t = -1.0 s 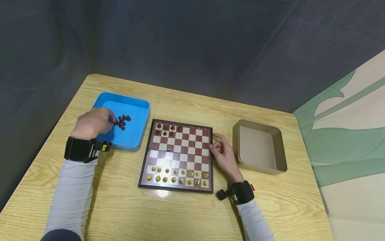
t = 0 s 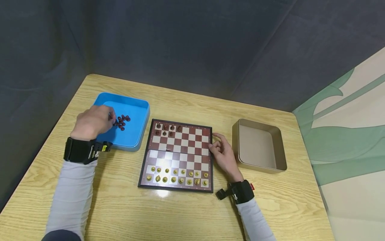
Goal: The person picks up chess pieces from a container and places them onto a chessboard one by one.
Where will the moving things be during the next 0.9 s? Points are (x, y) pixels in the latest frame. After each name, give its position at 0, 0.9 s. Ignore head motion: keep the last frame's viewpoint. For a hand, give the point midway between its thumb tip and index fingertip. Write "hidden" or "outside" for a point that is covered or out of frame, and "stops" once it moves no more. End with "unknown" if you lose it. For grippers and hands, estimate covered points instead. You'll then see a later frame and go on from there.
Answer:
dark chess pawn: (111, 118) (141, 118)
left hand: (118, 120) (149, 118)

